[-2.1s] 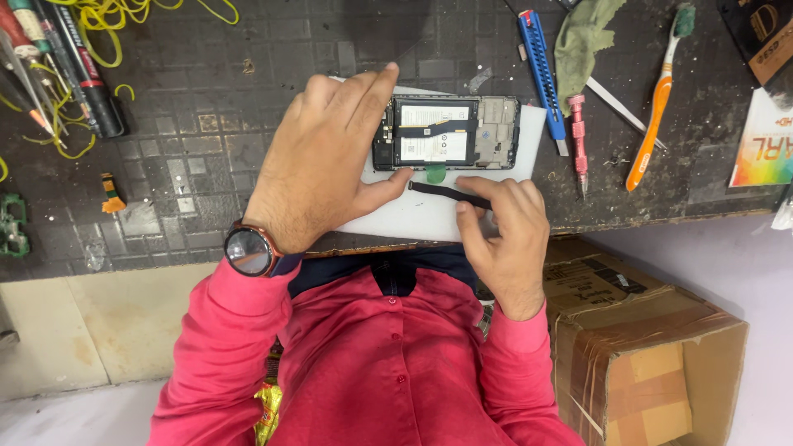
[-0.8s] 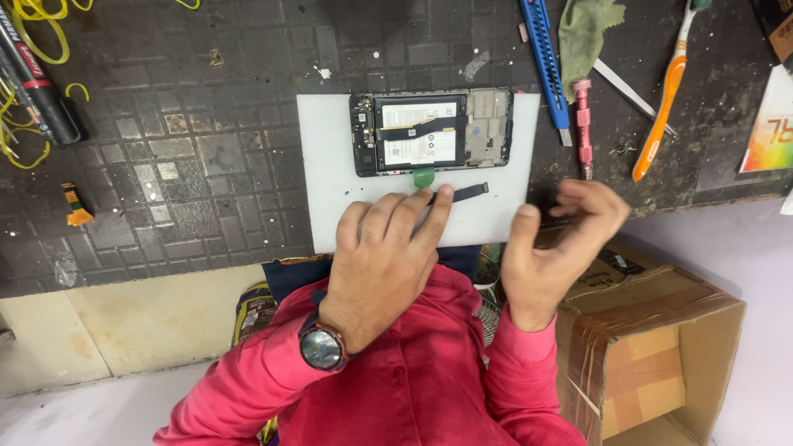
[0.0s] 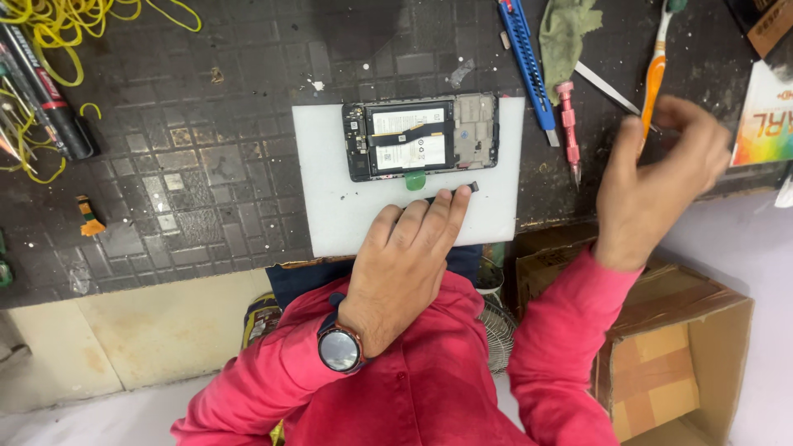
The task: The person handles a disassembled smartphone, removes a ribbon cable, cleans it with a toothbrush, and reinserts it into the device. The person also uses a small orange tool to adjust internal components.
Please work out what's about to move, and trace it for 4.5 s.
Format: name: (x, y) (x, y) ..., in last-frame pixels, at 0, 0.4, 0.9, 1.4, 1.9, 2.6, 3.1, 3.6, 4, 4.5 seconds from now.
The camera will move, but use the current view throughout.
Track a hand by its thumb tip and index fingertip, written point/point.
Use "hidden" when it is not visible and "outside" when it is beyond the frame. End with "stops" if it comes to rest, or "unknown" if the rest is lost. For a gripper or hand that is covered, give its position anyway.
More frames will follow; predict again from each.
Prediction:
black ribbon cable: (434, 199) (449, 192) (452, 192) (451, 196) (430, 202) (428, 201) (427, 201) (435, 200) (442, 199) (450, 198)
orange and white toothbrush: (653, 77) (748, 52) (516, 252) (498, 251) (494, 235) (491, 225) (490, 222) (492, 219) (495, 224) (528, 267)
right hand: (635, 125)/(661, 109) (690, 134)/(746, 76) (524, 276)/(526, 230) (502, 273)/(500, 222) (504, 278)/(500, 225) (507, 285)/(500, 230) (506, 286)/(499, 232) (512, 282)/(502, 228) (510, 288)/(503, 231) (533, 295)/(531, 247)

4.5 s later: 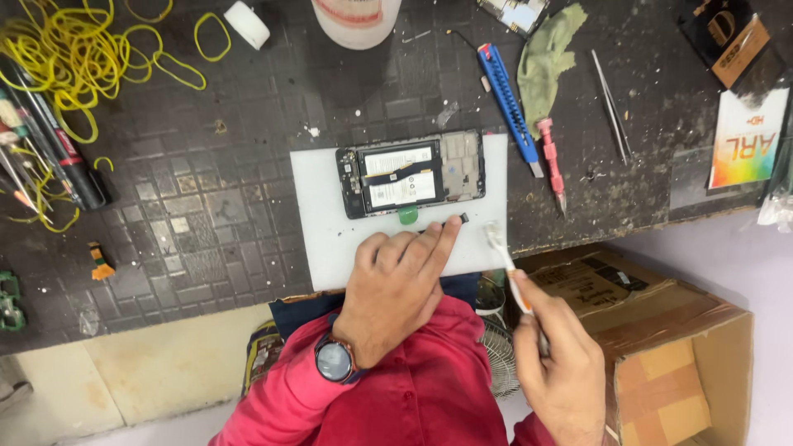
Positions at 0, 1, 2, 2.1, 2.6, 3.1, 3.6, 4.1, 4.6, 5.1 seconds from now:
black ribbon cable: (442, 224) (449, 233) (431, 286) (436, 289) (428, 245) (436, 236) (429, 233) (416, 232) stops
orange and white toothbrush: (519, 290) (538, 284) (532, 279) (532, 279) (524, 278) (512, 283) (486, 278) (487, 274) (490, 280) (490, 285)
left hand: (436, 272)/(452, 216) (440, 245)/(435, 230) (439, 287)/(422, 275) (434, 286)/(418, 268) (421, 253)/(412, 244) (429, 255)/(425, 225) (448, 266)/(447, 228) (444, 287)/(444, 227) stops
right hand: (527, 315)/(522, 270) (538, 300)/(550, 266) (533, 294)/(541, 264) (532, 294)/(540, 263) (526, 292)/(532, 263) (516, 296)/(520, 264) (490, 292)/(485, 253) (493, 293)/(486, 251) (494, 297)/(488, 257) (496, 305)/(491, 263)

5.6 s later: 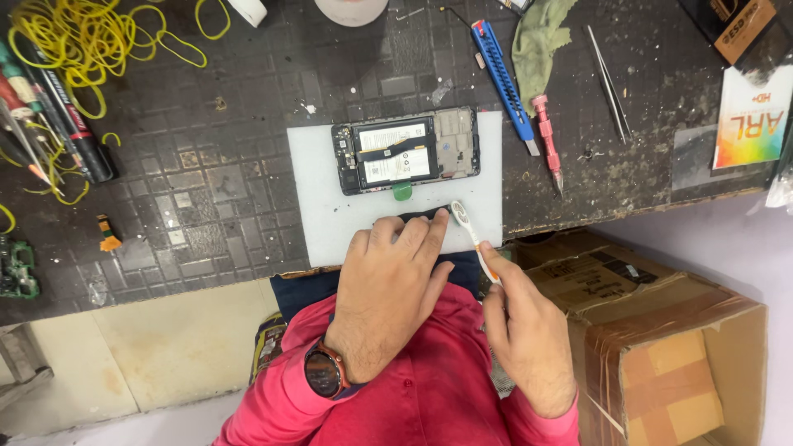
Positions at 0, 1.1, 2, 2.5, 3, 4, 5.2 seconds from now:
black ribbon cable: (415, 214) (444, 220) (444, 216) (449, 214) stops
left hand: (445, 269)/(441, 208) (439, 255)/(443, 224) (440, 231)/(430, 230) (442, 229)/(435, 227) (444, 224)/(437, 225) stops

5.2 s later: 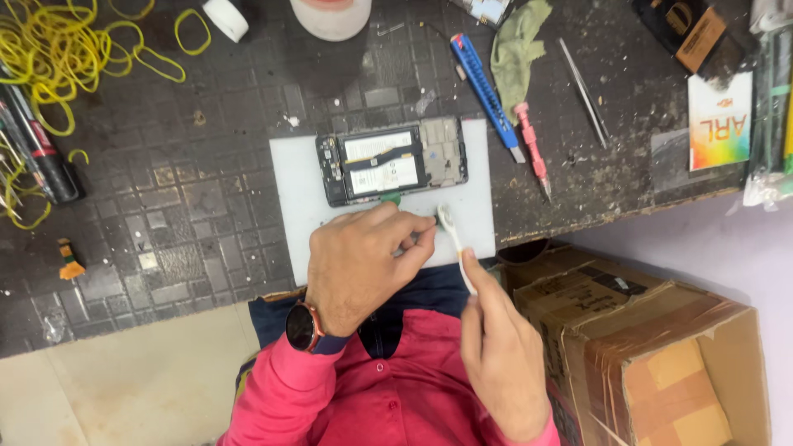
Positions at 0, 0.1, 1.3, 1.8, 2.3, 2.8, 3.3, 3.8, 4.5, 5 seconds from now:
black ribbon cable: (434, 219) (433, 218) (401, 230) (403, 227) (405, 236) (418, 263) (436, 267) (431, 267) (427, 274) (421, 279)
orange and white toothbrush: (466, 273) (467, 271) (481, 287) (592, 157) (564, 133) stops
left hand: (427, 229)/(422, 228) (429, 229)/(423, 227) (369, 247)/(362, 236) (370, 249)/(362, 228) (369, 255)/(362, 243) (383, 279)/(379, 266) (389, 279)/(370, 272) (387, 279)/(367, 265) (388, 280)/(393, 267) (422, 283)/(424, 265)
right hand: (473, 302)/(469, 253) (473, 302)/(472, 253) (490, 313)/(492, 266) (588, 192)/(604, 163) (539, 201)/(566, 174) (458, 267)/(466, 255) (471, 268)/(481, 252) (473, 267)/(479, 252) (459, 279)/(462, 272) (435, 292)/(446, 286)

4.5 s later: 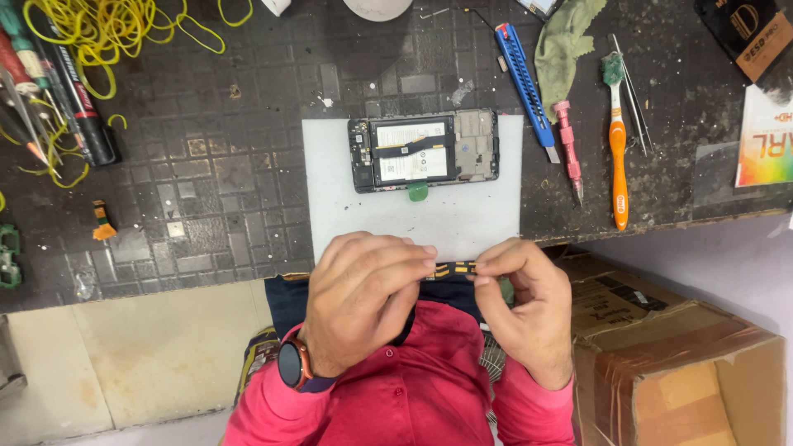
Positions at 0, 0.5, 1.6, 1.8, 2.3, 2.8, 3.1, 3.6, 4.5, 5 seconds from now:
black ribbon cable: (449, 268) (442, 272) (443, 170) (418, 134) (408, 133) (408, 135) (491, 151) (508, 178) stops
orange and white toothbrush: (617, 140) (617, 140) (617, 140) (617, 140) (617, 140) (617, 140) (617, 140) (609, 134) (398, 200) (393, 198)
left hand: (414, 270)/(423, 258) (447, 276)/(451, 258) (377, 200)/(358, 147) (360, 174)/(333, 115) (366, 181)/(337, 105) (367, 181)/(341, 109) (367, 179)/(338, 106) (381, 183)/(343, 105) (367, 190)/(336, 113) (359, 188)/(334, 112)
right hand: (481, 276)/(487, 269) (457, 287)/(469, 281) (484, 170)/(488, 155) (457, 133)/(460, 119) (446, 126)/(447, 111) (446, 126)/(447, 110) (549, 132)/(543, 124) (617, 176)/(637, 157) (429, 243)/(415, 198) (427, 244)/(413, 200)

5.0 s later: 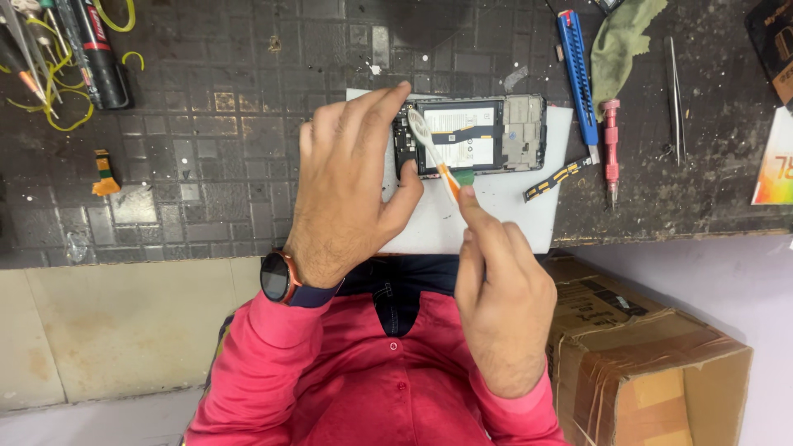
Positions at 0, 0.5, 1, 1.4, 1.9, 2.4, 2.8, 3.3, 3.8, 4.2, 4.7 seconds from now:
orange and white toothbrush: (451, 183) (452, 186) (453, 192) (456, 180) (454, 180) (453, 190) (452, 181) (453, 192) (453, 185) (614, 157) (656, 124)
right hand: (472, 235)/(467, 188) (474, 235)/(467, 187) (476, 237)/(468, 192) (480, 237)/(472, 188) (478, 236)/(472, 186) (471, 242)/(468, 191) (471, 238)/(467, 190) (470, 239)/(467, 190) (470, 238)/(466, 189) (614, 214)/(628, 187) (638, 181)/(657, 159)

